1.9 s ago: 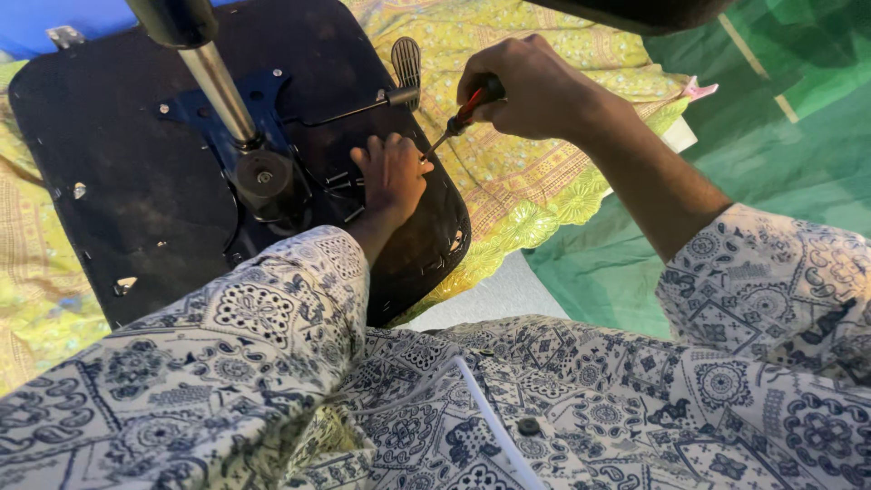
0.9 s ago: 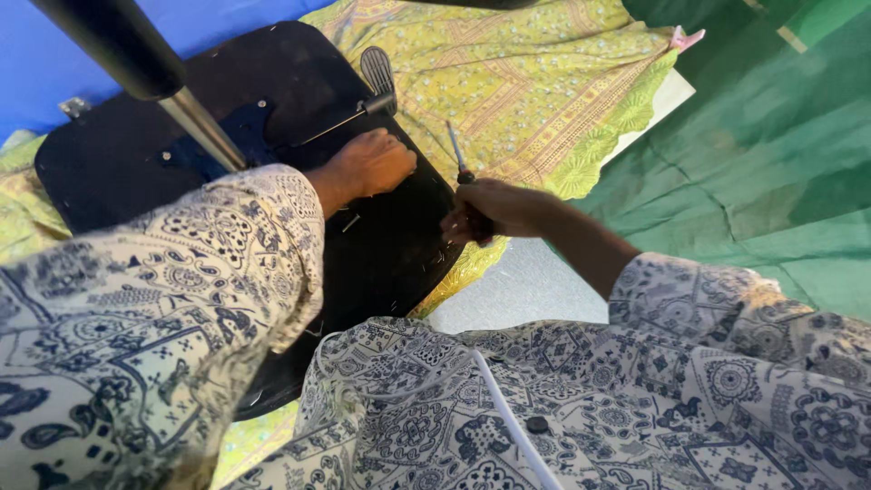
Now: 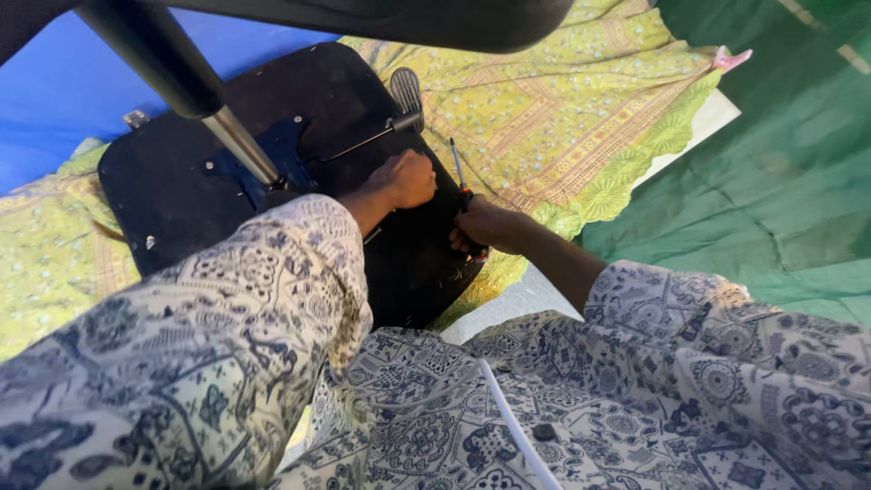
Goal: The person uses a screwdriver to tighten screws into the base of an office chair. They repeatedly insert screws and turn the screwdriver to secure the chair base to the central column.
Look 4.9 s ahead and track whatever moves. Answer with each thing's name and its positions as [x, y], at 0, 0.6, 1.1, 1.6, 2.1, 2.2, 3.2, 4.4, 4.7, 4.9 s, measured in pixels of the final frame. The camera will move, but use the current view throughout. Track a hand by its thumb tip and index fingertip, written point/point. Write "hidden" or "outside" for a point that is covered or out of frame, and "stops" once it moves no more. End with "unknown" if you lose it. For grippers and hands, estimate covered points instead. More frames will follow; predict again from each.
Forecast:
red and black handled screwdriver: [465, 199] [464, 198] [428, 180] [382, 223] [395, 204] [394, 204] [438, 133] [433, 122] [431, 124] [423, 125]
small metal screw: hidden hidden hidden [433, 200] [431, 200] [431, 199] [423, 196] [416, 192] [411, 198] [413, 199]
left hand: [434, 179]/[424, 180] [432, 176]/[416, 171] [428, 160]/[426, 180] [404, 202]/[400, 216] [405, 231]/[391, 198] [405, 231]/[391, 200] [401, 183]/[399, 174] [415, 193]/[413, 187] [414, 172]/[422, 144] [420, 160]/[428, 138]
right hand: [456, 222]/[452, 230] [456, 220]/[456, 227] [412, 221]/[416, 193] [424, 210]/[435, 200] [426, 201]/[438, 195] [428, 201]/[439, 195] [430, 125]/[449, 126] [420, 130]/[441, 117] [420, 138]/[439, 103] [416, 145]/[413, 109]

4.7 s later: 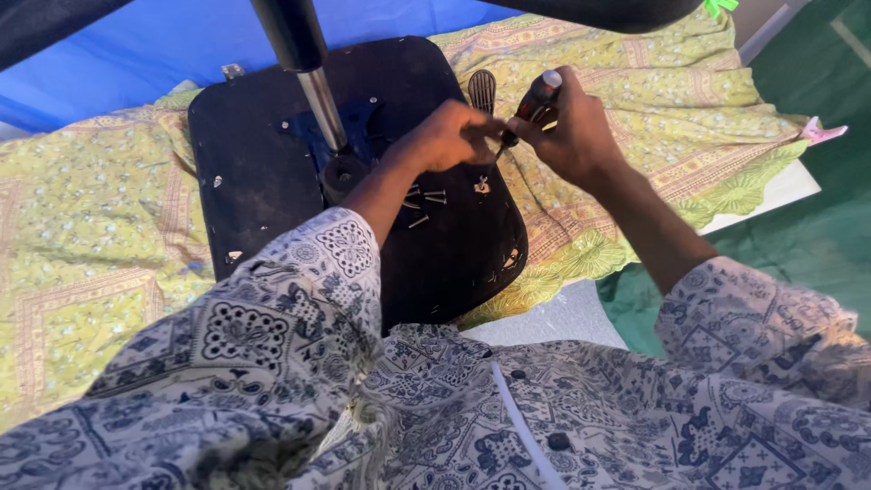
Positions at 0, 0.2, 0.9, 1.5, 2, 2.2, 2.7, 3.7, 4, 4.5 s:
red and black handled screwdriver: [524, 116] [517, 114] [507, 122] [511, 122] [501, 123] [498, 125] [500, 119] [498, 112] [502, 128] [503, 134]
left hand: [490, 160]/[505, 134] [501, 150]/[514, 129] [505, 158]/[505, 137] [515, 158]/[505, 137] [510, 150]/[507, 120] [506, 156]/[499, 130] [506, 156]/[491, 131] [510, 162]/[491, 139] [503, 169]/[497, 151] [504, 170]/[499, 135]
right hand: [513, 127]/[542, 96] [510, 133]/[517, 96] [515, 127]/[512, 103] [524, 117]/[509, 103] [497, 100]/[535, 99] [513, 117]/[502, 108] [500, 107]/[525, 105] [478, 123]/[516, 110] [512, 139]/[499, 124] [493, 114]/[522, 110]

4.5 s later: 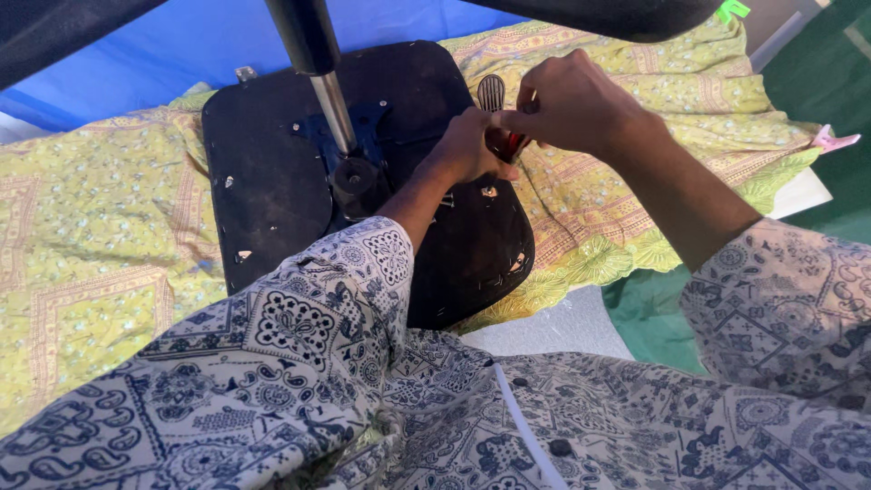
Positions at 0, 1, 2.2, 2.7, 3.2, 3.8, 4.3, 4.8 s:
left hand: [512, 175]/[508, 140] [513, 176]/[502, 151] [517, 172]/[514, 147] [515, 183]/[525, 162] [529, 174]/[499, 152] [520, 178]/[513, 154] [520, 171]/[518, 153] [516, 170]/[510, 144]
right hand: [502, 119]/[531, 115] [532, 140]/[512, 135] [514, 125]/[543, 129] [544, 147]/[510, 147] [510, 134]/[523, 113] [526, 149]/[523, 114] [544, 141]/[514, 145] [523, 125]/[521, 111]

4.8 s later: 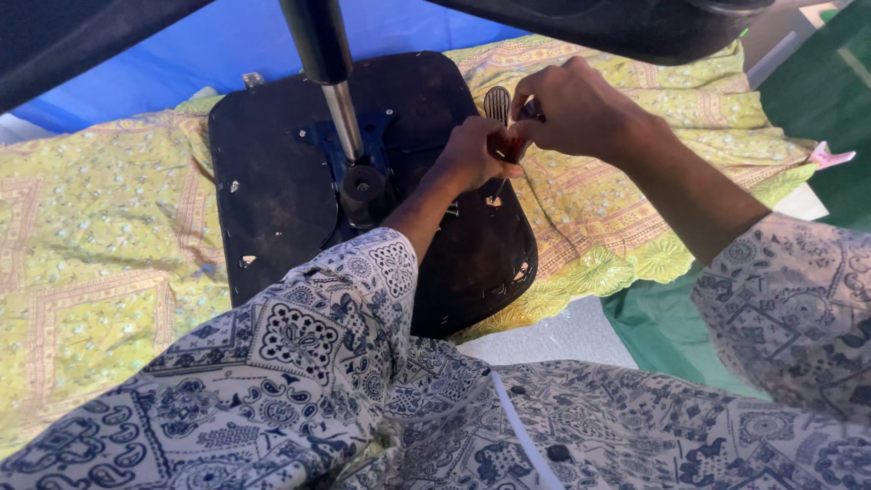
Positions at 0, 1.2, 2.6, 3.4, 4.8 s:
right hand: [523, 130]/[521, 116] [543, 148]/[502, 146] [543, 141]/[520, 142] [548, 147]/[516, 139] [520, 141]/[525, 130]

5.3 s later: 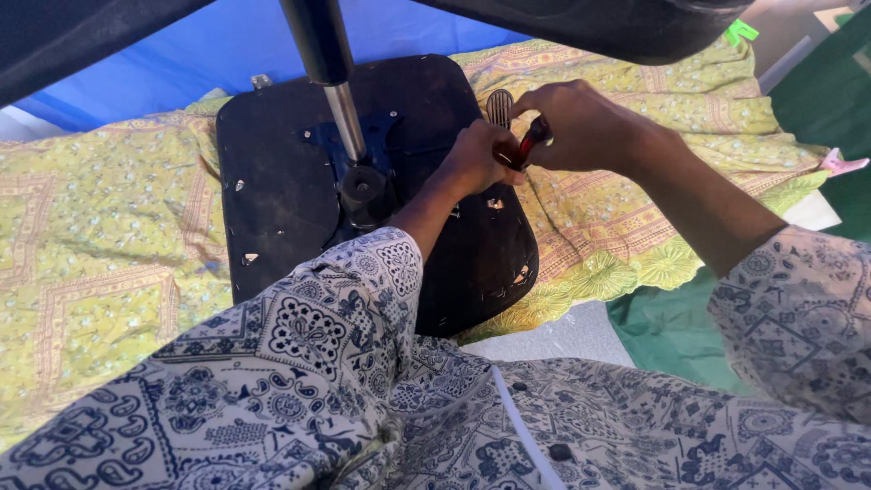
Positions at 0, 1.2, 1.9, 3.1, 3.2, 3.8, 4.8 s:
red and black handled screwdriver: [525, 147] [514, 145] [485, 134] [478, 150] [478, 149] [478, 157] [473, 180]
left hand: [518, 183]/[517, 157] [522, 187]/[511, 160] [507, 138]/[481, 155] [490, 157]/[467, 183] [490, 157]/[467, 184] [491, 165]/[467, 187] [479, 196]/[446, 183]
right hand: [524, 153]/[516, 112] [525, 147]/[514, 131] [518, 202]/[520, 194] [512, 204]/[519, 196] [511, 206]/[519, 198] [507, 211]/[519, 193] [512, 198]/[517, 191]

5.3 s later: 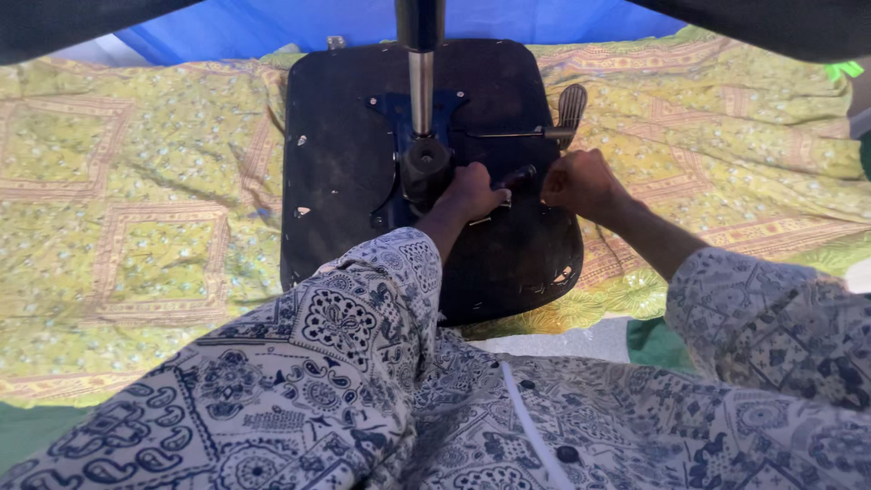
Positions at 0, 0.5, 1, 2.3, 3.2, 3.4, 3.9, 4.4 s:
red and black handled screwdriver: [509, 180] [514, 180] [520, 198] [544, 222] [531, 232] [524, 229] [610, 74] [599, 86]
black star-shaped chair wheel base: [75, 20] [75, 20] [75, 20] outside [320, 34] [325, 62] [334, 136] [334, 136]
left hand: [507, 197]/[481, 183] [508, 195]/[484, 181] [520, 204]/[506, 199] [706, 21]/[719, 30] outside outside [538, 97]/[542, 86] [522, 153]/[532, 138]
right hand: [544, 199]/[546, 191] [551, 198]/[594, 200] [530, 197]/[522, 204] [547, 203]/[544, 212] [532, 214]/[529, 224] [523, 214]/[522, 219] [609, 64]/[634, 51] [588, 85]/[607, 70]

